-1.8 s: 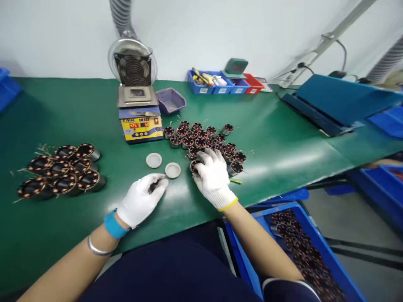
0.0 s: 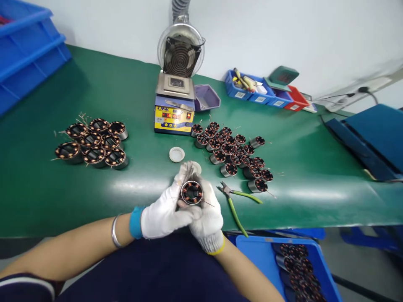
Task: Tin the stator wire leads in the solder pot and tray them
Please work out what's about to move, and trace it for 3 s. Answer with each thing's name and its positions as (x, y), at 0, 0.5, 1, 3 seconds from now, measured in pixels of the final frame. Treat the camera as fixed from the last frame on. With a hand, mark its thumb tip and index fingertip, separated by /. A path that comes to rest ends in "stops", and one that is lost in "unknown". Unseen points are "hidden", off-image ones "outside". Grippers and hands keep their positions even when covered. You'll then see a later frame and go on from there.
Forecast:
copper-wound stator in metal shell: (192, 192) (200, 198) (200, 170) (183, 58)
left hand: (200, 207)/(194, 164) (175, 164)/(172, 175) (178, 178)/(169, 188) (194, 214)/(192, 206)

